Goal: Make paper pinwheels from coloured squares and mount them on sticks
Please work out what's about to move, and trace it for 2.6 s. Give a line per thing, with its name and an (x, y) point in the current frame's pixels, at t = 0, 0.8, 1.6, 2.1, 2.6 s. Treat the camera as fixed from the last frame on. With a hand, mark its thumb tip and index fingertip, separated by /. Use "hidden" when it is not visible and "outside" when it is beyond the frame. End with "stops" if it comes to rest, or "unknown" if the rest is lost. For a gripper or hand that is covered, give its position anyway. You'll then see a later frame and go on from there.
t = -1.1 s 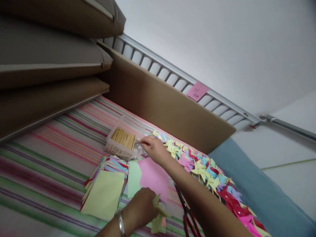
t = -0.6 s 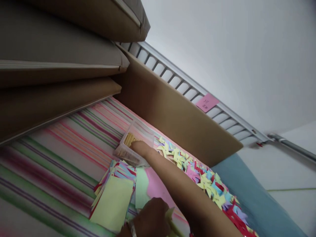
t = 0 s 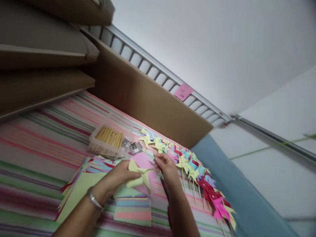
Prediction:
yellow paper pinwheel: (140, 176) (152, 189) (151, 187) stops
thin wooden stick: (154, 153) (155, 197) (151, 194) stops
left hand: (142, 176)/(146, 171) (150, 185)/(151, 188) (147, 182)/(150, 183) stops
right hand: (154, 156)/(155, 157) (154, 183)/(154, 183) (153, 190)/(152, 182) (152, 188)/(151, 183) (153, 188)/(150, 182)

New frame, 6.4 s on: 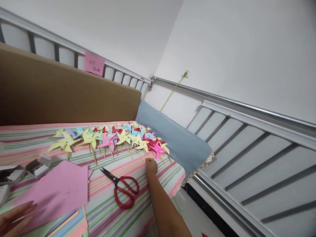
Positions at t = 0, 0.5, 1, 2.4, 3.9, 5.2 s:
right hand: (147, 159)/(148, 158) (133, 162)/(133, 161) (34, 219)/(27, 219) outside (59, 203)/(62, 204) (111, 187)/(114, 170)

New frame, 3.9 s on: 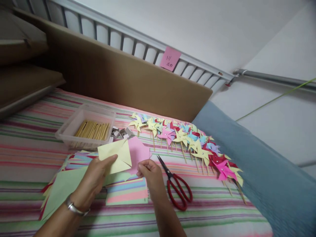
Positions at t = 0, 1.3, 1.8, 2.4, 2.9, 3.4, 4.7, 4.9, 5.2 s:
yellow paper square: (116, 156) hidden (107, 150) (112, 155) (115, 158) (116, 158) (136, 179) (136, 174) (134, 170)
red-handled scissors: (171, 176) (177, 170) (142, 192) (136, 196) (137, 196) (137, 195) (158, 164) stops
right hand: (139, 164)/(140, 166) (175, 178)/(175, 163) (134, 205)/(132, 192) (127, 201)/(126, 198) (127, 202)/(126, 197) (127, 201)/(126, 198) (149, 171)/(152, 163) (149, 168)/(153, 161) (147, 168)/(152, 162)

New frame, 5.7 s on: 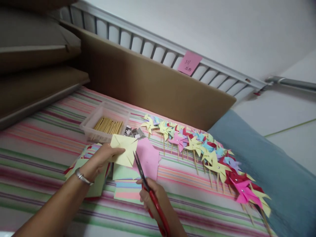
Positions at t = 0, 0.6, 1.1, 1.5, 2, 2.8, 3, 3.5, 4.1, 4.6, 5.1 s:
yellow paper square: (124, 150) (125, 153) (125, 154) (125, 154) (123, 151) (149, 173) (146, 170) (126, 151) (127, 155) stops
red-handled scissors: (147, 187) (143, 193) (143, 192) (143, 193) (150, 198) (169, 172) (165, 173) (150, 190) (147, 196) stops
left hand: (127, 150)/(127, 147) (128, 153)/(129, 150) (127, 154)/(129, 150) (128, 154)/(129, 150) (126, 151)/(126, 148) (148, 170)/(152, 169) (150, 171)/(153, 166) (129, 152)/(130, 149) (129, 156)/(131, 152) stops
right hand: (139, 189)/(137, 183) (134, 197)/(133, 196) (133, 195)/(133, 197) (133, 196)/(134, 197) (151, 208)/(143, 198) (159, 174)/(161, 167) (155, 173)/(158, 168) (143, 190)/(140, 186) (139, 200)/(137, 198) (138, 199)/(136, 198) (137, 198)/(136, 199)

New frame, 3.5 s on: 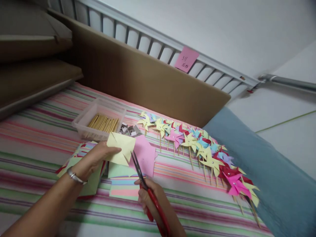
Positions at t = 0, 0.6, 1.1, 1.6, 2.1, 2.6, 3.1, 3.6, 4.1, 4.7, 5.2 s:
yellow paper square: (121, 148) (123, 153) (122, 153) (123, 154) (123, 156) (141, 179) (133, 157) (124, 148) (124, 149) (126, 152) (126, 152)
red-handled scissors: (145, 186) (142, 192) (141, 191) (141, 191) (161, 185) (159, 171) (155, 171) (145, 188) (144, 190) (143, 191) (142, 189)
left hand: (124, 149)/(126, 147) (125, 153)/(126, 150) (124, 153)/(126, 151) (125, 154)/(127, 151) (127, 158)/(128, 156) (141, 179)/(145, 178) (136, 158)/(135, 157) (126, 150)/(127, 147) (126, 150)/(128, 146) (128, 152)/(129, 149) (129, 152)/(129, 149)
right hand: (138, 187)/(135, 183) (134, 197)/(132, 195) (133, 196)/(131, 195) (132, 195)/(131, 196) (157, 196)/(151, 180) (150, 178)/(152, 168) (146, 171)/(148, 165) (137, 192)/(136, 191) (135, 195)/(134, 193) stops

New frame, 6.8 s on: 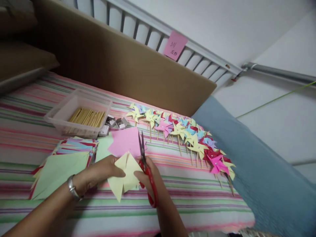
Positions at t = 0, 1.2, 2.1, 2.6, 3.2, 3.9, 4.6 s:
yellow paper square: (125, 174) (111, 144) (111, 145) (111, 145) (111, 145) (109, 142) (120, 150)
red-handled scissors: (145, 165) (137, 171) (132, 179) (131, 179) (133, 180) (165, 166) (162, 165)
left hand: (127, 173)/(130, 172) (114, 144)/(115, 141) (114, 144)/(116, 140) (114, 145)/(116, 141) (113, 144)/(115, 140) (111, 142)/(115, 139) (121, 148)/(125, 147)
right hand: (137, 171)/(138, 160) (130, 173)/(128, 168) (123, 184)/(122, 182) (122, 185)/(122, 183) (128, 188)/(125, 182) (168, 171)/(165, 163) (130, 156)/(131, 156)

